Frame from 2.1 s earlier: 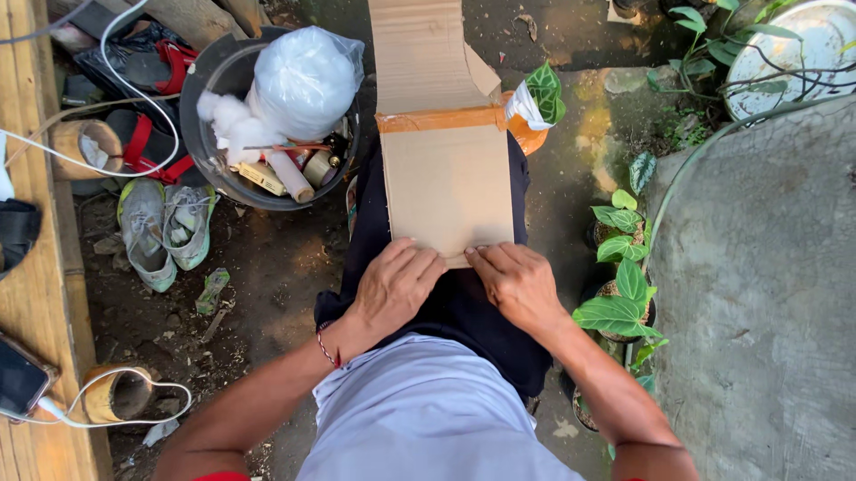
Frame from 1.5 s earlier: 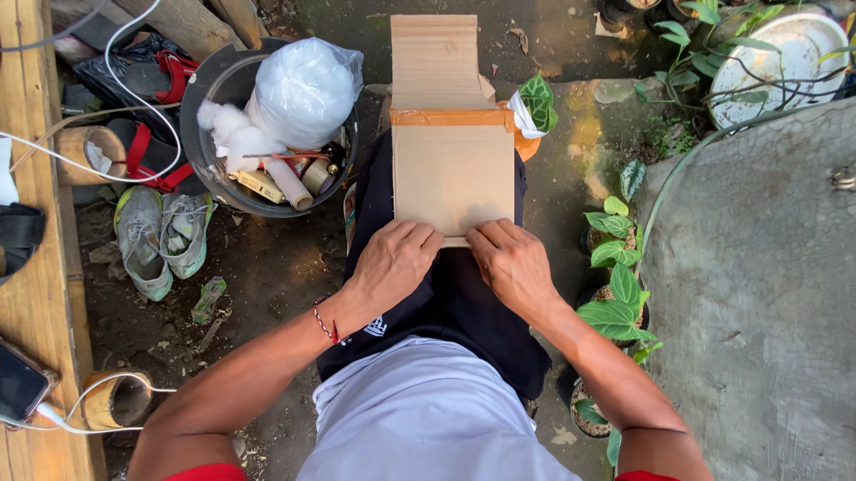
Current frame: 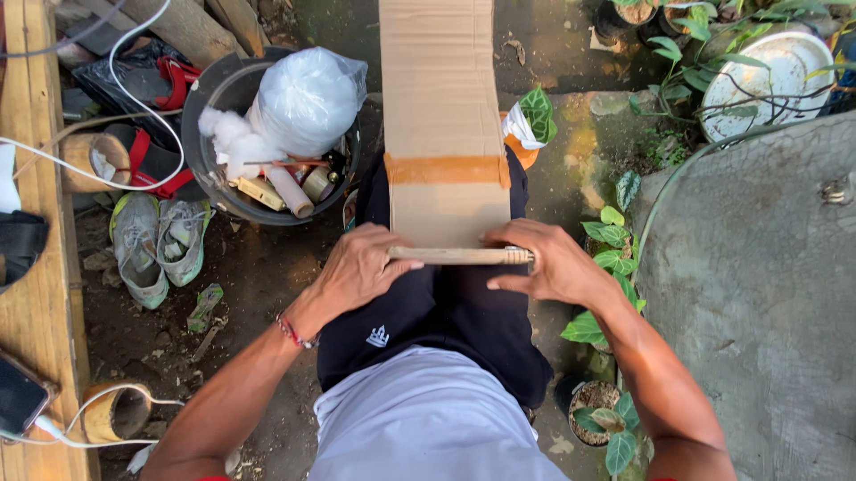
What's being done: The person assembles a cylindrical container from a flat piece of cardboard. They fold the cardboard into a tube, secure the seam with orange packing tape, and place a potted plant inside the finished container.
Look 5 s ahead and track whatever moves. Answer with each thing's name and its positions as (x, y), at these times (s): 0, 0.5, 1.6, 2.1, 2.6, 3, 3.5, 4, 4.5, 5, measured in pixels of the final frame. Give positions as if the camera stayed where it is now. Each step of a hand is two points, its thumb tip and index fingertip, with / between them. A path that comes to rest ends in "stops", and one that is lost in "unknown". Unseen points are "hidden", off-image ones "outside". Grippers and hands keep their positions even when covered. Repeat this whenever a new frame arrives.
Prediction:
long cardboard strip with orange tape: (444, 147) (435, 155) (431, 149) (450, 152) (441, 176) (439, 140) (437, 131) (420, 199) (388, 221) (378, 231)
left hand: (417, 268)/(407, 255) (403, 288)/(403, 272) (386, 271)/(404, 247) (389, 258)/(404, 231) (392, 272)/(409, 254) (397, 253)/(402, 233) (400, 231)/(398, 217) (359, 284)/(358, 293) (425, 349)/(401, 255) (432, 370)/(389, 339)
right hand: (492, 280)/(486, 248) (500, 278)/(484, 247) (505, 262)/(478, 234) (492, 265)/(474, 241) (495, 269)/(480, 243) (483, 260)/(478, 236) (483, 244)/(483, 231) (461, 293)/(472, 316) (437, 345)/(456, 343) (459, 370)/(483, 322)

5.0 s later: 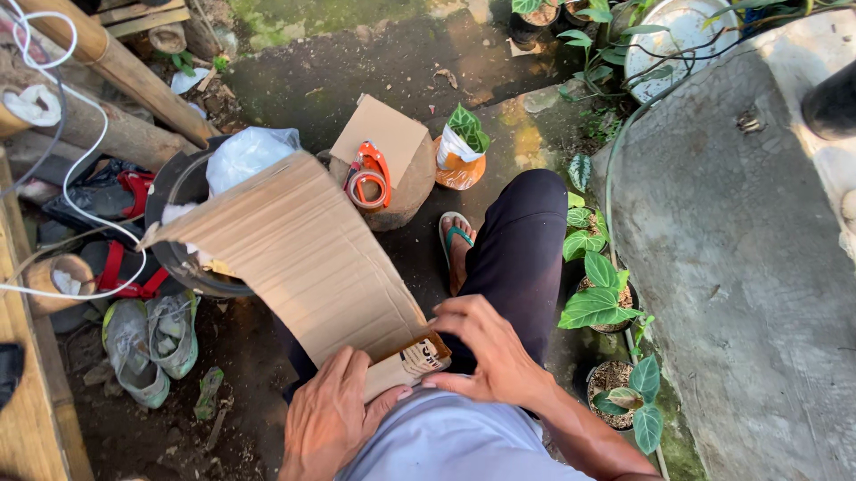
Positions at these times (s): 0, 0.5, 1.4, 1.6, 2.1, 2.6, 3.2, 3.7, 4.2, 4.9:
long cardboard strip with orange tape: (321, 274) (327, 274) (303, 306) (308, 304) (318, 318) (326, 323) (312, 300) (304, 262) (424, 113) (408, 118)
left hand: (408, 392)/(363, 373) (417, 410)/(397, 372) (392, 381)/(377, 366) (391, 381)/(377, 362) (389, 387)/(362, 356) (393, 392)/(353, 340) (339, 347)/(314, 324) (350, 315)/(281, 275) (419, 155)/(390, 90) (429, 149)/(391, 103)
right hand: (425, 383)/(435, 331) (411, 387)/(423, 369) (393, 363)/(403, 347) (391, 369)/(404, 354) (383, 336)/(392, 325) (372, 310)/(389, 301) (341, 256)/(351, 258) (330, 221)/(320, 219) (453, 45)/(389, 52) (437, 64)/(395, 75)

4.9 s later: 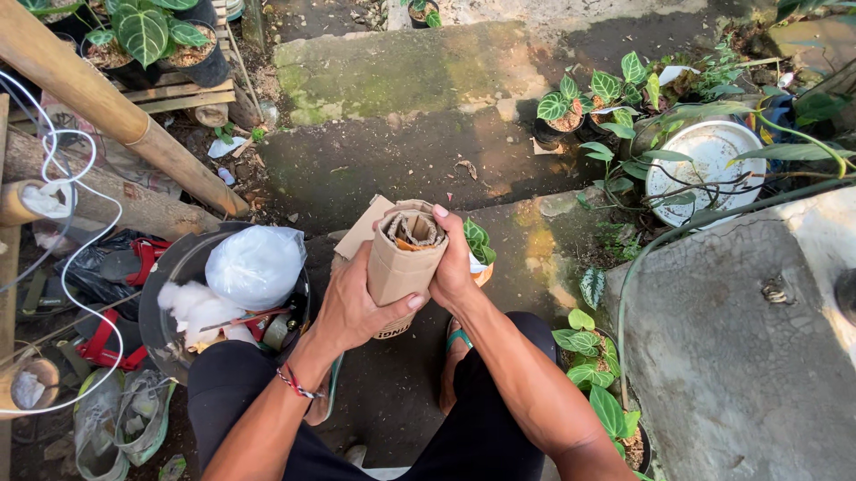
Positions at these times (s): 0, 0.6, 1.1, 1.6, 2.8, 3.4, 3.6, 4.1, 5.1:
long cardboard strip with orange tape: (404, 261) (432, 287) (441, 312) (438, 348) (424, 308) (412, 305) (378, 290) (353, 270) (397, 194)
left hand: (420, 301)/(390, 243) (397, 306)/(407, 260) (399, 337)/(409, 303) (352, 412)/(431, 372) (380, 302)/(382, 302) (362, 311)/(371, 296) (344, 280)/(356, 276) (284, 265)/(326, 260) (344, 279)/(297, 235)
right hand: (442, 209)/(398, 214) (476, 246)/(433, 223) (497, 258)/(464, 213) (494, 259)/(463, 209) (448, 215)/(436, 210) (462, 224)/(451, 204) (442, 256)/(422, 249) (417, 274)/(381, 277) (398, 283)/(401, 280)

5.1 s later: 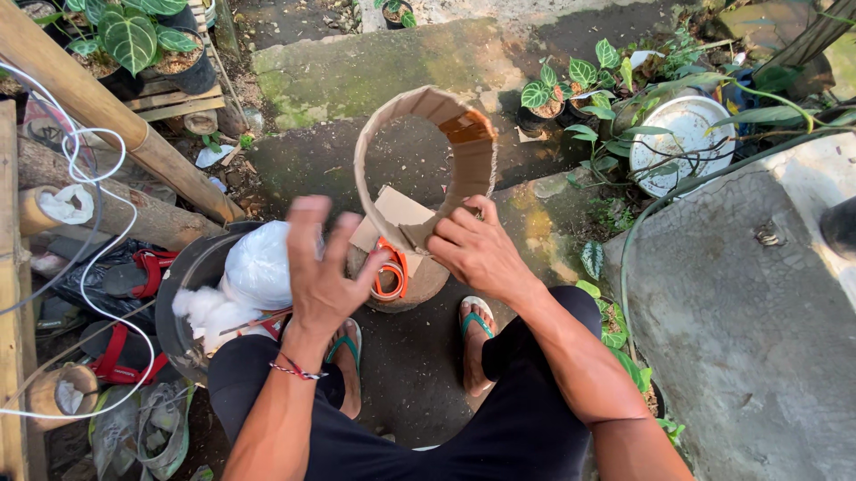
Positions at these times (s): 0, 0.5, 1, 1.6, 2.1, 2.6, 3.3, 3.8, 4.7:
long cardboard strip with orange tape: (428, 167) (402, 183) (413, 209) (392, 196) (400, 204) (401, 211) (403, 231) (407, 235) (303, 168)
left hand: (383, 253)/(343, 209) (388, 256)/(390, 248) (415, 269)/(411, 244) (401, 267)/(410, 251) (399, 273)/(408, 253) (412, 271)/(412, 262) (414, 288)/(408, 275) (406, 282)/(396, 281) (336, 219)/(323, 209)
right hand: (434, 253)/(439, 249) (440, 264)/(427, 253) (462, 274)/(421, 247) (455, 254)/(435, 238) (456, 257)/(430, 238) (440, 260)/(425, 250) (447, 269)/(434, 256) (441, 274)/(436, 262) (389, 283)/(406, 268)

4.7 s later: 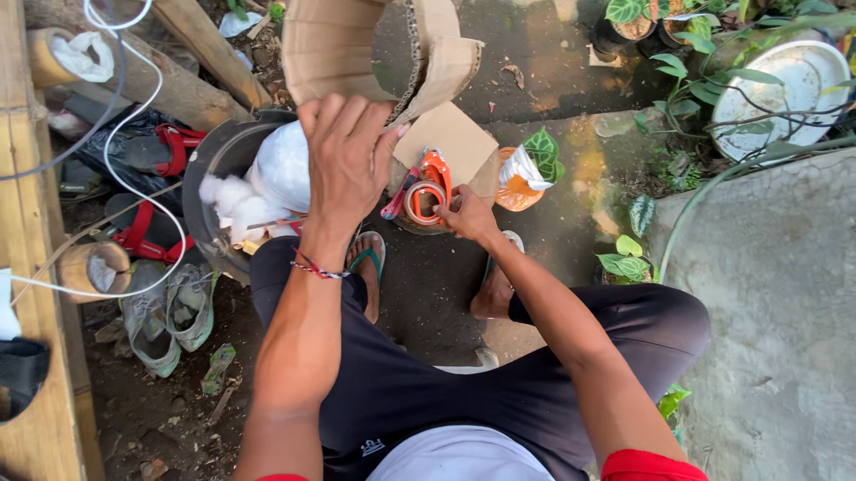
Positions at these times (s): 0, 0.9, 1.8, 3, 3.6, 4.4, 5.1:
long cardboard strip with orange tape: (374, 53) (337, 60) (349, 68) (432, 123) (377, 76) (281, 86) (387, 102)
orange tape dispenser: (428, 191) (451, 292) stops
small cardboard square: (451, 142) (451, 142) (448, 169) (415, 292) stops
pink utility knife: (397, 199) (397, 199) (405, 182) (375, 338) stops
potted plant wrapped in paper and orange tape: (526, 172) (526, 172) (526, 172) (527, 171) (572, 151) (464, 164) (471, 182)
left hand: (403, 127)/(390, 112) (381, 131)/(371, 110) (377, 138)/(364, 118) (429, 180)/(437, 164) (395, 156)/(392, 135) (319, 168)/(294, 155) (385, 191)/(358, 176)
right hand: (430, 206)/(448, 192) (437, 231)/(440, 236) (434, 165)/(470, 90) (519, 178)/(513, 175) (577, 168)/(569, 164) (483, 172)/(473, 172) (472, 191)/(486, 124)

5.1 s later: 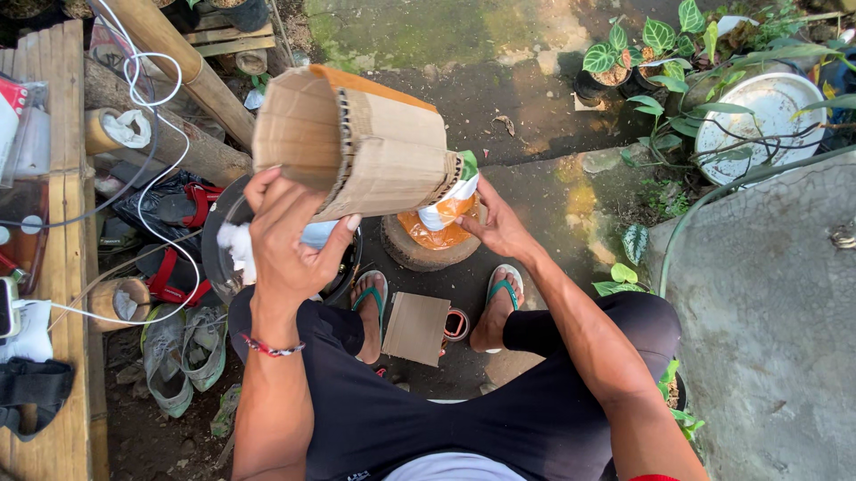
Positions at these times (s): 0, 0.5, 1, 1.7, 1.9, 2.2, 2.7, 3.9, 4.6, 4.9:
long cardboard strip with orange tape: (354, 144) (424, 157) (440, 178) (452, 196) (451, 194) (455, 197) (455, 194) (453, 201) (512, 174) (693, 267)
potted plant wrapped in paper and orange tape: (443, 211) (449, 182) stops
left hand: (356, 217)/(333, 205) (430, 222)/(428, 207) (444, 234)/(440, 221) (450, 232)/(456, 216) (449, 230)/(458, 212) (461, 235)/(457, 213) (458, 233)/(448, 221) (451, 233)/(445, 217) (475, 250)/(472, 236) (544, 320)/(557, 285)
right hand: (453, 223)/(460, 163) (453, 225)/(446, 185) (448, 232)/(446, 207) (499, 229)/(484, 195) (493, 218)/(480, 198) (502, 213)/(484, 197) (505, 213)/(491, 193) (494, 209)/(486, 199) (571, 243)/(568, 227) (680, 336)/(681, 307)

